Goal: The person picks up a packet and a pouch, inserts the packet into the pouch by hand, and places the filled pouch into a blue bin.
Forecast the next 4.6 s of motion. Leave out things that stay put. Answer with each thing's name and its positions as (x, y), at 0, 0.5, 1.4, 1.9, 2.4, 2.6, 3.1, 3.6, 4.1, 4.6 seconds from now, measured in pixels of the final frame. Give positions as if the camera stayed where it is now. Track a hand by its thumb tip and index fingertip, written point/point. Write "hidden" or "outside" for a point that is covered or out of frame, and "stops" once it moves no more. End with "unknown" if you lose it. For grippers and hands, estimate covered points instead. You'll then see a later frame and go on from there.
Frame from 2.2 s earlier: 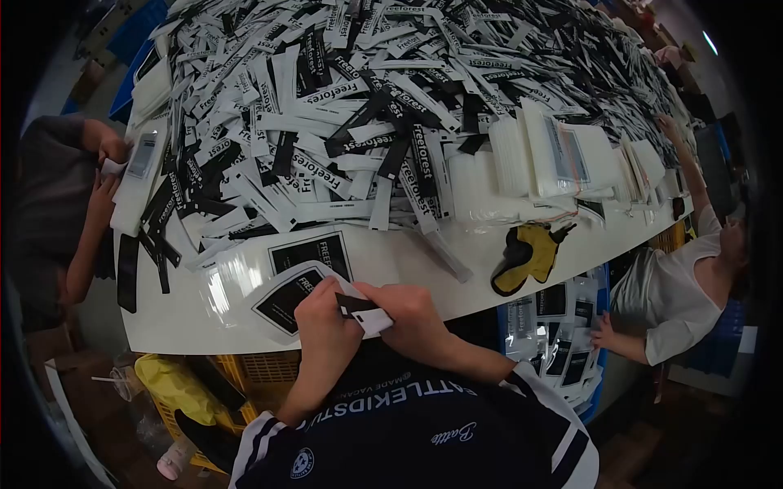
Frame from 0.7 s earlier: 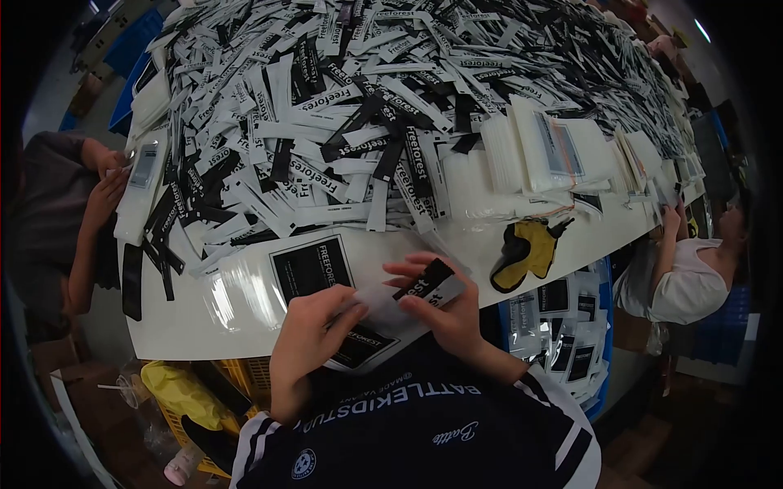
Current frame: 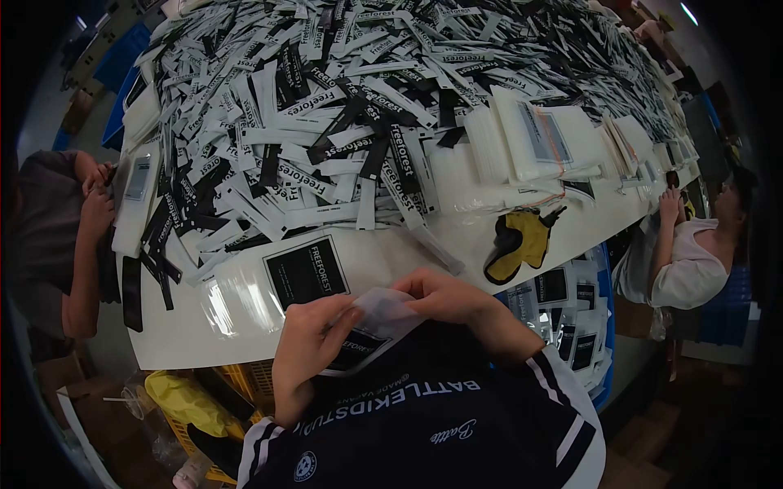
clear pouch with black label: (365, 331) (366, 327) (367, 331) (376, 332) (374, 325) (397, 331) hidden hidden hidden hidden
clear pouch with black label: (318, 269) (318, 269) (318, 269) (318, 269) (318, 269) (318, 269) (322, 268) (305, 269) (303, 278) (310, 291)
black and white packet pair: hidden hidden hidden hidden hidden hidden hidden (416, 138) (451, 320) (408, 284)
left hand: (359, 314)/(361, 306) (361, 306)/(360, 298) (364, 308)/(361, 302) (370, 316)/(366, 311) (362, 316)/(355, 313) (394, 326)/(386, 316) (371, 291)/(362, 255) (335, 287)/(329, 284) (340, 287)/(341, 286) (374, 316)/(363, 312)
right hand: (387, 311)/(374, 314) (394, 300)/(367, 296) (401, 299)/(366, 292) (398, 314)/(387, 310) (399, 330)/(394, 309) (403, 333)/(398, 323) (394, 171)/(407, 134) (414, 148)/(427, 140) (414, 306)/(422, 303) (376, 312)/(365, 286)

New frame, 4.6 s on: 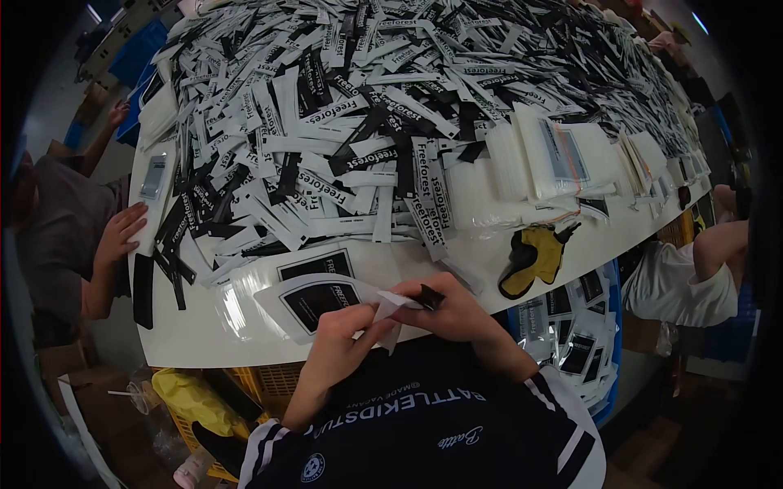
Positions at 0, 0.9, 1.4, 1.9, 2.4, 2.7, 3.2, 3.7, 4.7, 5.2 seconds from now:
clear pouch with black label: (330, 303) (339, 290) (343, 308) (372, 311) (368, 320) (374, 316) (386, 327) (382, 348) (390, 351) (396, 349)
black and white packet pair: (426, 298) (406, 335) (461, 331) (513, 287) (439, 293) (461, 284) (452, 288) (405, 323) hidden hidden
left hand: (391, 328)/(380, 323) (384, 308)/(379, 289) (414, 343)/(396, 289) (412, 334)/(392, 269) (413, 332)/(390, 289) (408, 325)/(384, 266) (374, 302)/(372, 305) (375, 304)/(373, 303) (392, 332)/(397, 318) (393, 330)/(395, 319)
right hand: (393, 325)/(383, 298) (394, 315)/(391, 276) (412, 327)/(419, 301) (525, 277)/(493, 255) (424, 290)/(403, 277) (436, 281)/(416, 275) (439, 276)/(419, 286) (429, 304)/(412, 288) (423, 327)/(417, 320) (406, 325)/(392, 325)

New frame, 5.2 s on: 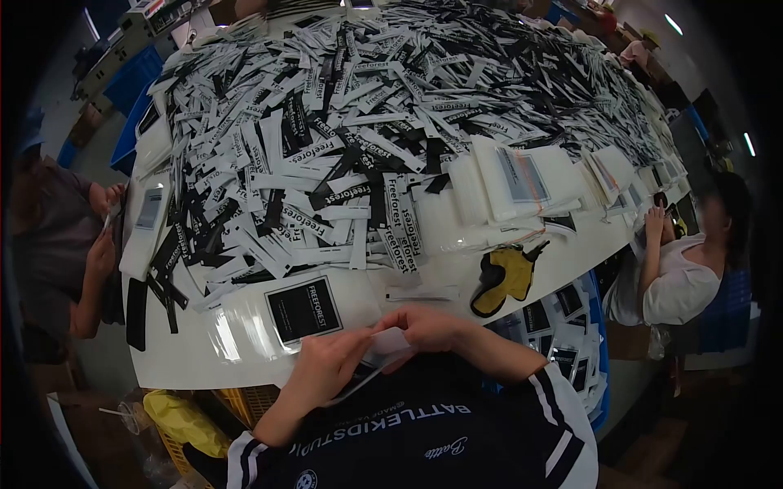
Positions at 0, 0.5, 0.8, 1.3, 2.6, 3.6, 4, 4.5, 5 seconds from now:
clear pouch with black label: (371, 361) (373, 357) (365, 363) (407, 338) hidden hidden hidden hidden hidden
clear pouch with black label: (314, 307) (314, 307) (314, 307) (314, 307) (309, 306) (312, 314) (310, 316) (333, 327) (359, 325)
black and white packet pair: hidden hidden hidden hidden (426, 201) (375, 315) (356, 332) (413, 315) (446, 297)
left hand: (368, 344)/(370, 335) (377, 362)/(366, 349) (364, 356)/(361, 348) (396, 344)/(394, 335) (349, 332)/(335, 296) (346, 324)/(349, 321) (355, 326)/(349, 311) (384, 356)/(363, 314) (396, 343)/(385, 289)
right hand: (381, 342)/(369, 343) (387, 359)/(372, 350) (374, 353)/(373, 352) (423, 342)/(409, 330) (397, 189)/(397, 206) (356, 337)/(360, 324) (373, 329)/(349, 296) (380, 332)/(375, 314) (416, 304)/(417, 296)

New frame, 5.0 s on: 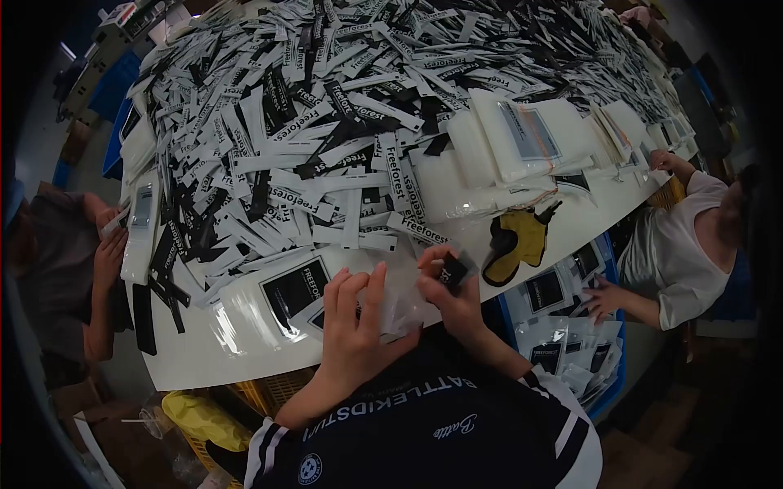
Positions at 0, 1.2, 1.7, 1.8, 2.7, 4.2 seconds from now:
clear pouch with black label: (361, 311) (364, 329) (372, 328) (380, 332) hidden hidden
black and white packet pair: (454, 271) (379, 315) hidden hidden hidden hidden
clear pouch with black label: (302, 289) (302, 289) (302, 289) (302, 289) (301, 295) (324, 300)
left hand: (403, 325)/(384, 268) (356, 302)/(360, 295) (365, 307)/(364, 299) (373, 310)/(373, 303) (335, 297)/(318, 283) (374, 330)/(379, 304)
right hand: (422, 282)/(422, 272) (409, 298)/(402, 289) (388, 311)/(371, 309) (382, 321)/(362, 317) (452, 302)/(432, 261) (391, 287)/(401, 296)

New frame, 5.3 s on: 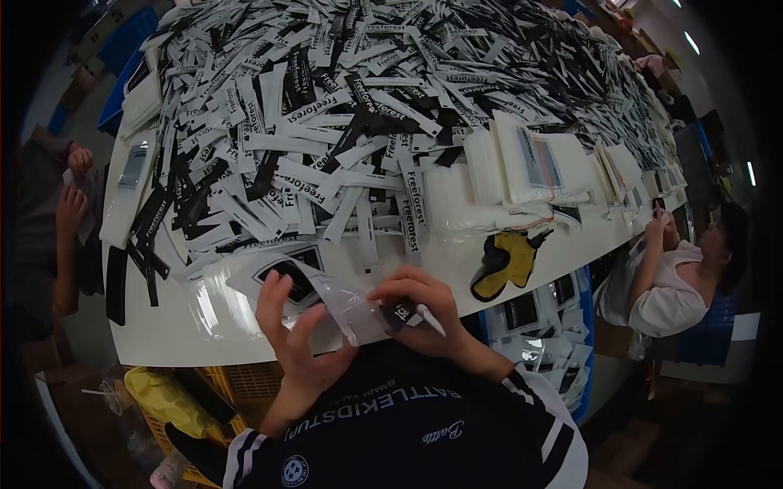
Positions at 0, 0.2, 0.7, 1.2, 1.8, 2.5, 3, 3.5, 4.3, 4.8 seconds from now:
clear pouch with black label: (316, 293) (330, 317) (322, 311) (386, 311) (417, 323) (454, 322) hidden hidden hidden hidden
black and white packet pair: (412, 315) (446, 293) (468, 272) (429, 269) (427, 309) hidden hidden hidden hidden hidden
clear pouch with black label: (300, 258) (300, 258) (300, 258) (300, 258) (300, 258) (300, 258) (300, 258) (296, 280) (270, 283) (339, 308)
black and white packet pair: hidden hidden hidden hidden hidden hidden hidden hidden (457, 276) (415, 282)
left hand: (353, 325)/(325, 311) (402, 345)/(387, 299) (394, 328)/(374, 260) (363, 293)/(360, 290) (407, 302)/(404, 298) (419, 291)/(412, 285) (363, 302)/(358, 286) (367, 302)/(352, 268) (257, 305)/(251, 285) (389, 340)/(389, 314)
right hand: (381, 324)/(372, 292) (400, 327)/(397, 311) (482, 262)/(460, 247) (442, 260)/(438, 231) (427, 311)/(412, 301) (463, 313)/(457, 306) (497, 300)/(483, 267) (394, 103)/(390, 95) (424, 261)/(421, 272) (391, 298)/(394, 299)

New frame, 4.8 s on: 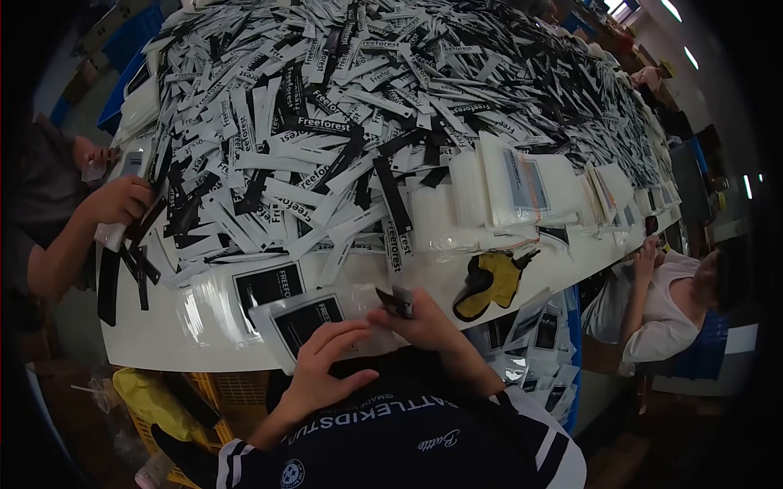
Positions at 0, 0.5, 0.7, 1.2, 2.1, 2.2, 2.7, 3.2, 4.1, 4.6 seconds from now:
clear pouch with black label: (321, 324) (357, 345) (355, 316) (308, 322) (318, 323) (316, 320) (318, 328) (345, 322) (358, 348) (371, 351)
black and white packet pair: (395, 302) (398, 313) (386, 359) (358, 353) (387, 395) (387, 396) (408, 320) (447, 293) (407, 305) (382, 346)
left hand: (368, 357)/(367, 333) (349, 319)/(351, 321) (353, 322)/(354, 317) (365, 344)/(350, 321) (347, 345)/(344, 331) (344, 343)/(341, 331) (371, 378)/(342, 345) (375, 341)/(361, 280) (339, 324)/(338, 318) (360, 332)/(357, 328)
right hand: (370, 317)/(374, 317) (370, 333)/(371, 330) (368, 349)/(366, 331) (358, 340)/(346, 297) (358, 352)/(353, 331) (358, 354)/(351, 335) (361, 346)/(373, 332) (424, 292)/(426, 279) (419, 297)/(421, 262) (390, 339)/(384, 339)

